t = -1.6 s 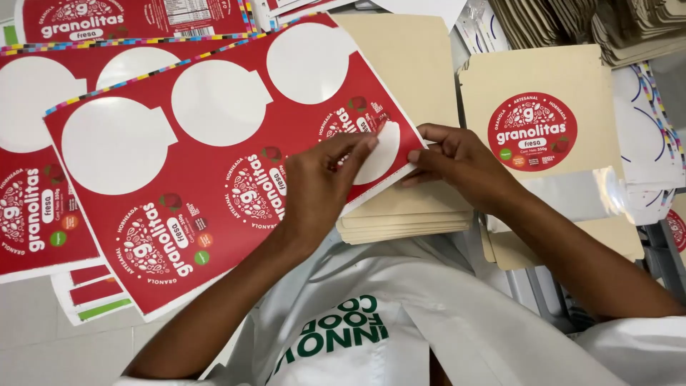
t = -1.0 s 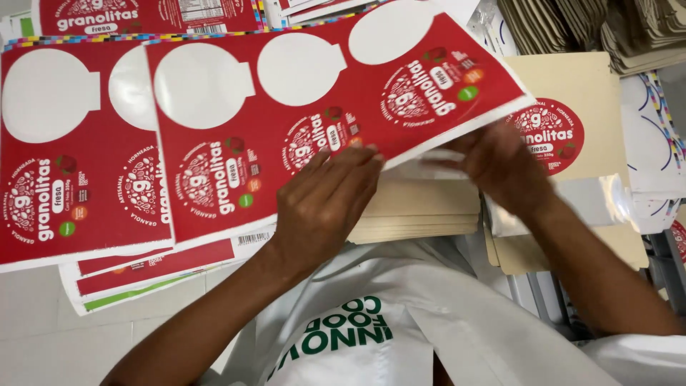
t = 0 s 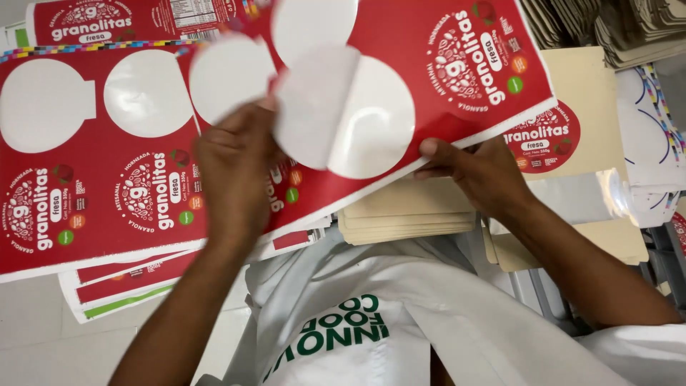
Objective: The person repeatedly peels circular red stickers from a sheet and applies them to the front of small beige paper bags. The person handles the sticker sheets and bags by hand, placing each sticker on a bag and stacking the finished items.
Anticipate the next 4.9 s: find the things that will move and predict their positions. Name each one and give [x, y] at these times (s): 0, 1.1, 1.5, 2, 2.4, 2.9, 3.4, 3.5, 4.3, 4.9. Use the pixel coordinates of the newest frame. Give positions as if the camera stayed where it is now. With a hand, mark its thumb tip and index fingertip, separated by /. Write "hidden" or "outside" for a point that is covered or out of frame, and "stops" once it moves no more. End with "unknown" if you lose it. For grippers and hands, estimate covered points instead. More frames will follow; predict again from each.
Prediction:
red sticker sheet: [359, 91] [425, 44] [484, 17] outside outside hidden hidden hidden hidden hidden
beige paper bag with window: [402, 198] [402, 198] [402, 198] [402, 198] [402, 198] [402, 198] [402, 198] [402, 198] [407, 124] [545, 145]
round red sticker: [316, 107] [483, 319] [483, 319] [483, 319] [483, 319] [483, 319] [483, 319] [483, 319] [483, 319] [492, 325]
round red sticker: [273, 188] [333, 119] [319, 94] [308, 71] outside [400, 59] [410, 83] [408, 85] [398, 92] [540, 117]
left hand: [269, 100]/[284, 112] [342, 168]/[346, 134] [376, 112]/[375, 79] [302, 19]/[311, 20] outside/[171, 0] [362, 118]/[328, 49] [379, 84]/[360, 101] [375, 87]/[358, 102] [349, 25]/[331, 29] [496, 289]/[493, 277]
right hand: [424, 143]/[420, 122] [386, 157]/[374, 159] [424, 111]/[413, 92] [433, 44]/[438, 51] outside [423, 65]/[418, 62] [424, 92]/[430, 98] [422, 94]/[432, 102] [412, 148]/[418, 102] [587, 142]/[617, 118]

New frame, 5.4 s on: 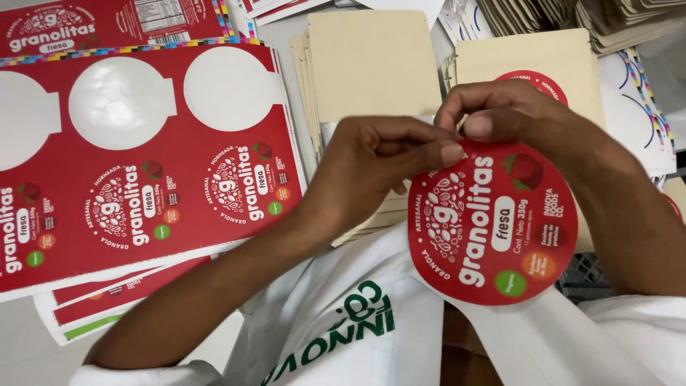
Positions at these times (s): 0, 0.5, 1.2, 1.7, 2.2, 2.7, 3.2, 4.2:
red sticker sheet: [123, 161] [123, 161] [123, 161] [123, 161] [123, 161] [123, 161] [182, 157] [267, 110]
beige paper bag with window: [375, 102] [375, 102] [375, 102] [375, 102] [395, 86] [526, 124] stops
round red sticker: [492, 220] [391, 60] [381, 69] [379, 77] [391, 31] [517, 98] stops
round red sticker: [247, 182] [247, 182] [247, 182] [247, 182] [247, 182] [247, 182] [307, 150] [484, 316]
round red sticker: [132, 204] [132, 204] [132, 204] [132, 204] [132, 204] [132, 204] [208, 194] [291, 133]
round red sticker: [19, 225] [19, 225] [19, 225] [19, 225] [19, 225] [19, 225] [99, 224] [202, 185]
left hand: [451, 155]/[461, 142] [394, 36]/[349, 15] [343, 84]/[333, 89] [345, 50]/[316, 26] [306, 50]/outside [298, 231]/[288, 228] [347, 190]/[334, 160] [353, 179]/[332, 125]
right hand: [473, 118]/[449, 135] [418, 71]/[411, 57] [395, 85]/[411, 83] [346, 131]/[340, 77] [464, 55]/[484, 53] [549, 107]/[576, 82] [357, 167]/[339, 163] [443, 83]/[414, 65]

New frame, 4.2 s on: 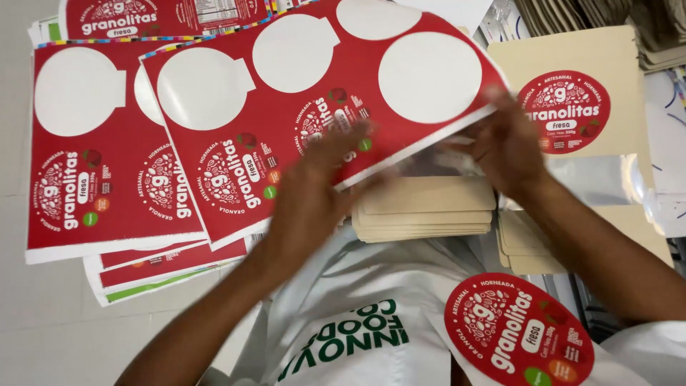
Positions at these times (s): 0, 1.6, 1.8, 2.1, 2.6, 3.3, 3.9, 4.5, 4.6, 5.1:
red sticker sheet: [311, 107] [417, 87] [459, 48] outside outside hidden hidden hidden hidden hidden
beige paper bag with window: [423, 182] [423, 182] [423, 182] [423, 182] [423, 182] [423, 182] [423, 182] [418, 88] [480, 90] [573, 139]
round red sticker: [330, 131] [368, 337] stops
round red sticker: [238, 175] [352, 89] [354, 29] outside [338, 34] [426, 72] [407, 92] [410, 42] [472, 43] [564, 114]
left hand: [387, 180]/[370, 126] [354, 165]/[352, 128] [331, 89]/[349, 72] outside/[178, 0] [309, 79]/[291, 21] [386, 88]/[374, 95] [373, 62]/[354, 32] unknown
right hand: [484, 92]/[453, 73] [396, 133]/[370, 150] [411, 87]/[406, 87] outside outside/[381, 25] [436, 87]/[438, 77] [397, 107]/[402, 68] [486, 78]/[510, 86] [546, 79]/[572, 65] [554, 140]/[566, 116]

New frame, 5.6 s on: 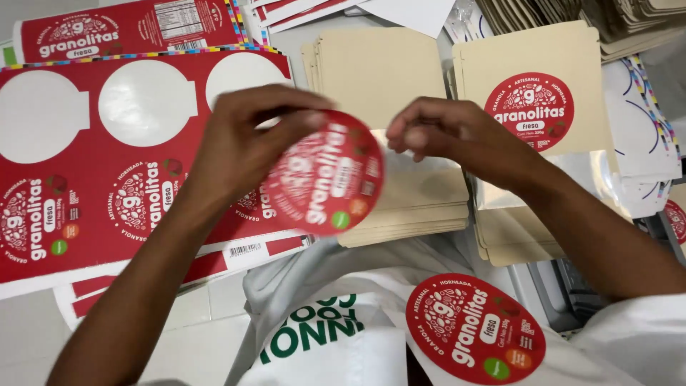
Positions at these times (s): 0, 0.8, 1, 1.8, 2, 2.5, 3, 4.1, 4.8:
beige paper bag with window: [388, 118] [388, 118] [388, 118] [398, 74] [507, 87] [552, 125] [552, 125] [552, 125] hidden
beige paper bag with window: hidden hidden hidden hidden [380, 101] [380, 101] [380, 101] [391, 108] [538, 136]
round red sticker: [476, 329] [476, 329] [476, 329] [476, 329] [476, 329] [464, 181] [402, 68] [386, 79] [529, 113]
round red sticker: [324, 172] [395, 80] [391, 85] [388, 30] [495, 40] [544, 99] [544, 99] [544, 99] hidden
left hand: [321, 121]/[325, 109] [355, 92]/[348, 99] [353, 67]/[329, 29] unknown
right hand: [408, 145]/[394, 141] [412, 97]/[430, 100] [410, 98]/[432, 76] [452, 71]/[460, 47] [545, 85]/[574, 49] [540, 96]/[515, 104] [429, 78]/[424, 72] [408, 134]/[429, 77] [582, 103]/[574, 95]

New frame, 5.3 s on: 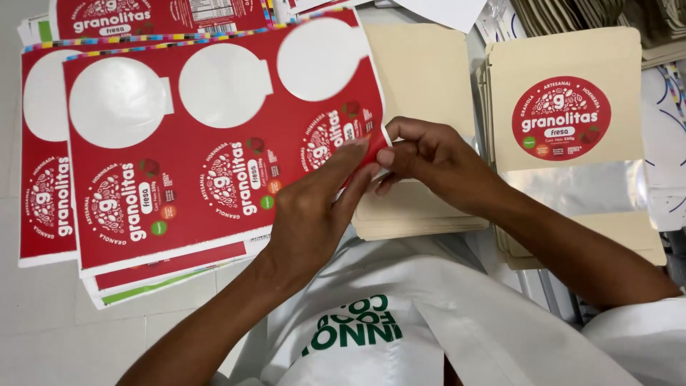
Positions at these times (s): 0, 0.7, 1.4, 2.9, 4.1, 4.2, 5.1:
red sticker sheet: [225, 139] [269, 112] [308, 118] [455, 21] hidden hidden hidden
round red sticker: [338, 139] [464, 174] [507, 318] stops
round red sticker: [239, 178] [300, 144] [319, 129] [378, 322] stops
round red sticker: [129, 202] [198, 189] [226, 186] hidden [427, 65] [424, 70] [410, 96]
left hand: [370, 176]/[365, 145] [409, 253]/[423, 255] [327, 154]/[334, 147] [358, 83]/[366, 53] [388, 93]/[334, 44] [397, 85]/[368, 90] [372, 61]/[355, 30]
right hand: [383, 151]/[375, 165] [446, 122]/[439, 125] [355, 156]/[352, 122] [389, 79]/[392, 84] [445, 83]/[436, 76] [447, 88]/[438, 78] [384, 125]/[384, 81]

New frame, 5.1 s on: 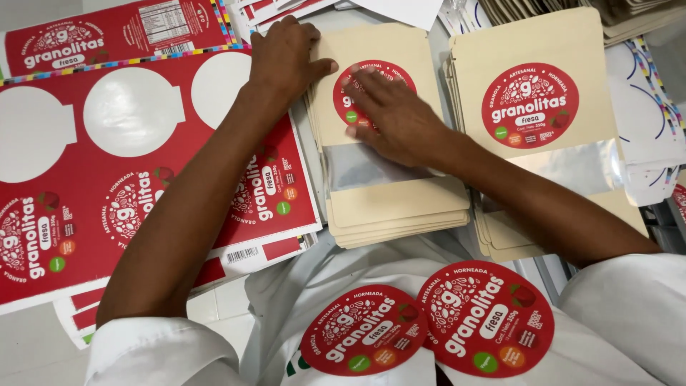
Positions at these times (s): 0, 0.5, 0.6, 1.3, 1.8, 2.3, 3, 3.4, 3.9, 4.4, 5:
beige paper bag with window: [386, 129] [372, 99] [395, 100] [534, 119] [534, 119] [534, 119] [534, 119] [534, 119] hidden hidden hidden
beige paper bag with window: hidden hidden hidden [377, 124] [377, 124] [377, 124] [377, 124] [368, 93] [533, 112] stops
round red sticker: [486, 320] [486, 320] [486, 320] [486, 320] [486, 320] [486, 320] [486, 320] [486, 320] [470, 306] [373, 115] [373, 89]
round red sticker: [363, 329] [363, 329] [363, 329] [313, 247] [364, 77] [376, 71] [370, 87] [356, 51] [526, 85] stops
round red sticker: [374, 99] [363, 58] [382, 52] [527, 86] [527, 86] [527, 86] [527, 86] [527, 86] hidden hidden hidden
left hand: [336, 67]/[315, 38] outside/[244, 11] [262, 12]/[222, 6] [285, 186]/[285, 177] [360, 47]/[321, 4] [345, 88]/[330, 97] [330, 53]/[306, 30] [253, 41]/[249, 21] [483, 249]/[480, 247] [392, 94]/[381, 56] [346, 101]/[329, 115]
right hand: [351, 131]/[347, 86] [423, 89]/[429, 65] [438, 85]/[439, 62] [480, 94]/[487, 76] [399, 93]/[401, 85] [398, 86]/[420, 95] [346, 144]/[333, 99] [420, 84]/[438, 65] [579, 113]/[628, 81] [406, 122]/[418, 125] [401, 97]/[420, 105]

